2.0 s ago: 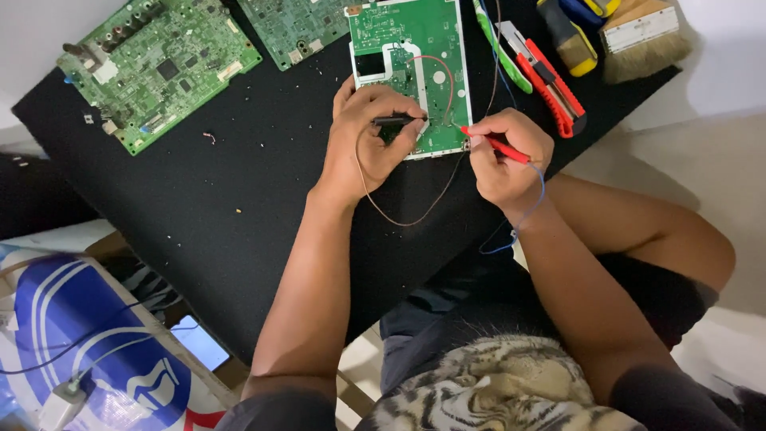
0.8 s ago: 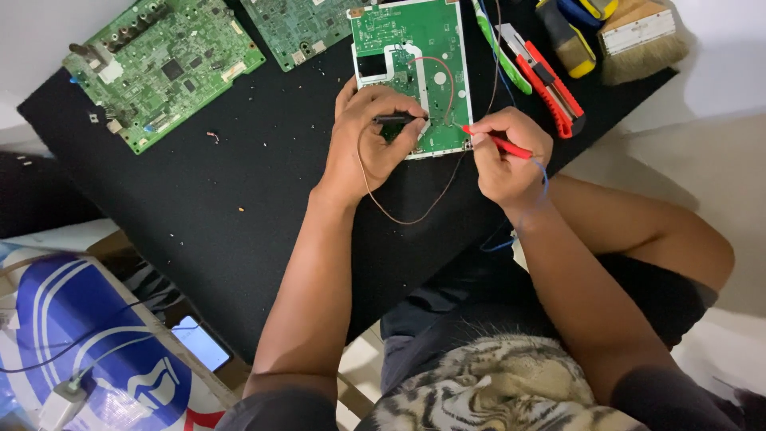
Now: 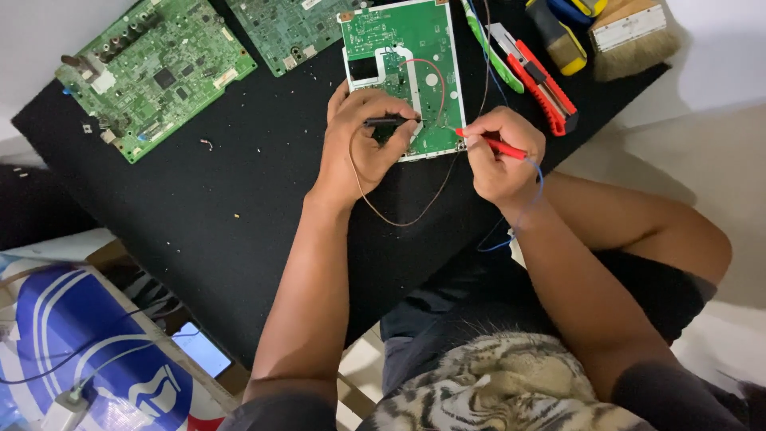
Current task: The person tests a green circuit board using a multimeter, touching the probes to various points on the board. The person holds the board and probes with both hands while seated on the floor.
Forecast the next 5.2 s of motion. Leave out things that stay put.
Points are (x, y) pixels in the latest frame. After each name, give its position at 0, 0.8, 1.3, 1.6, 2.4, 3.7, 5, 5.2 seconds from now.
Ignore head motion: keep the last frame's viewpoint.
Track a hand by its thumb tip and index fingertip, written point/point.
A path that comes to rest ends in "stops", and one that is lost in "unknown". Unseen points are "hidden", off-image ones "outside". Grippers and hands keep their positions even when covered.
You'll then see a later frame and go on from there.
green circuit board with white border: (402, 80) (402, 80) (402, 80) (402, 80) (402, 80) (402, 80) (413, 92) (407, 82)
red multimeter probe: (494, 144) (497, 140) (493, 145) (484, 151) (488, 136) (489, 132) (507, 111) (509, 109)
left hand: (415, 125)/(414, 120) (414, 124)/(413, 119) (413, 124)/(413, 120) (415, 124)/(413, 120) (414, 124)/(414, 119) (414, 123)/(413, 120) (412, 131)/(410, 126) (404, 118)/(399, 116)
right hand: (475, 132)/(467, 138) (479, 129)/(471, 132) (474, 133)/(465, 138) (470, 134)/(462, 138) (472, 123)/(463, 120) (472, 122)/(464, 120) (498, 98)/(492, 90) (497, 97)/(492, 87)

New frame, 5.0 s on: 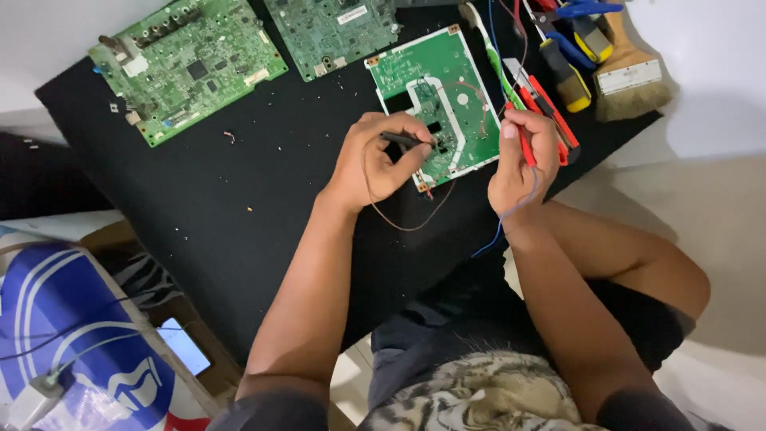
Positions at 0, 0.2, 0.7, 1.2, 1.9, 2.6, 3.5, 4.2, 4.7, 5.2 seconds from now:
green circuit board with white border: (438, 109) (433, 99) (434, 105) (430, 121) (429, 122) (431, 126) (437, 130) stops
black multimeter probe: (402, 139) (394, 131) (381, 124) (352, 105) (357, 106) (378, 111) (394, 122) stops
red multimeter probe: (522, 135) (523, 134) (530, 134) (536, 131) (536, 131) (508, 145) (511, 149) (500, 136) stops
left hand: (432, 144)/(432, 139) (426, 132)/(422, 129) (411, 125)/(408, 119) (375, 103)/(372, 86) (379, 104)/(380, 91) (400, 117)/(400, 99) (414, 120)/(412, 112) stops
right hand: (515, 123)/(509, 116) (514, 122)/(510, 113) (522, 122)/(517, 114) (529, 124)/(525, 113) (526, 126)/(523, 110) (499, 136)/(501, 119) (500, 133)/(497, 133) (489, 127)/(489, 122) stops

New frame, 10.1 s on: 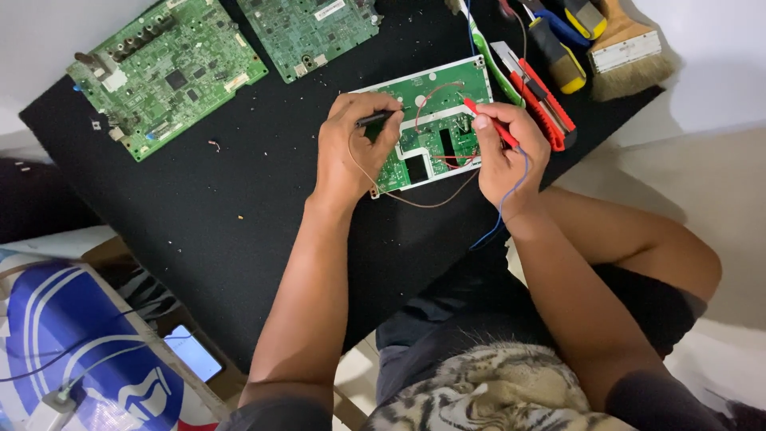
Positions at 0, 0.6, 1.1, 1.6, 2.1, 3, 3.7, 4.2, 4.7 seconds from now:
red multimeter probe: (494, 123) (499, 125) (498, 125) (497, 125) (497, 125) (497, 125) (477, 147) stops
left hand: (397, 111)/(394, 103) (398, 112)/(395, 103) (397, 112)/(393, 103) (411, 128)/(404, 120) stops
right hand: (482, 112)/(479, 111) (487, 112)/(484, 110) (486, 113)/(483, 111) (487, 112)/(485, 114) (490, 113)/(486, 113) (487, 114)/(482, 113) (463, 141)/(459, 138) stops

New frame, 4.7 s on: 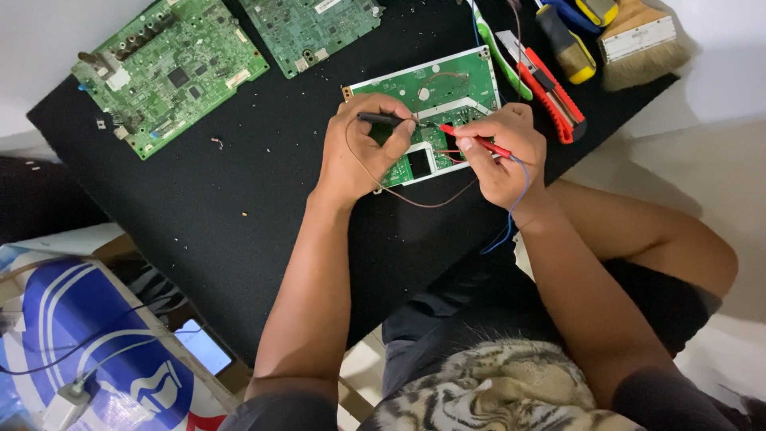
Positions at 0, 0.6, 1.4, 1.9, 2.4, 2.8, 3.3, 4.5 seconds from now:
green circuit board with white border: (426, 119) (426, 119) (427, 120) (424, 115) (419, 118) (409, 111) (419, 117) (386, 110)
black multimeter probe: (383, 120) (383, 119) (356, 106) (359, 105) (349, 102) (326, 100) (344, 96) (289, 89)
red multimeter probe: (478, 140) (480, 146) (515, 117) (514, 120) (518, 117) (520, 117) (538, 107) (494, 106)
left hand: (413, 120)/(409, 112) (413, 120)/(408, 113) (384, 110)/(382, 90) (387, 106)/(384, 93) (374, 97)/(376, 94) (354, 96)/(350, 80) (365, 93)/(360, 74) (311, 85)/(304, 63)
right hand: (466, 136)/(459, 133) (468, 138)/(459, 140) (506, 111)/(504, 98) (506, 113)/(504, 98) (518, 110)/(511, 95) (517, 113)/(512, 97) (517, 100)/(529, 80) (461, 121)/(481, 89)

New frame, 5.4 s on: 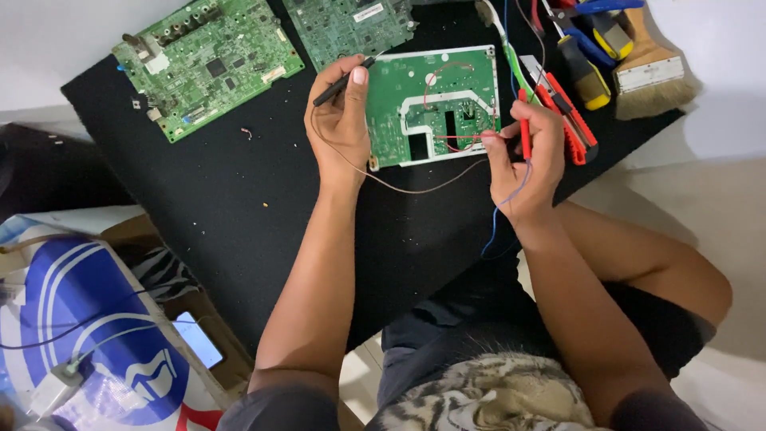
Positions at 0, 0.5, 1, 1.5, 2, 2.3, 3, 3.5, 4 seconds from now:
green circuit board with white border: (431, 105) (436, 109) (434, 102) (435, 92) (439, 83) (442, 71) (439, 75) (441, 78) (441, 97)
red multimeter probe: (524, 126) (522, 144) (536, 122) (527, 126) (526, 127) (525, 130) (498, 156) (534, 115) (552, 94)
right hand: (489, 131)/(513, 110) (497, 152)/(506, 128) (516, 123)/(533, 104) (497, 125)/(513, 108) (502, 122)/(515, 107) (506, 129)/(518, 114) (469, 155)/(477, 144) (517, 113)/(513, 100) (530, 96)/(538, 75)

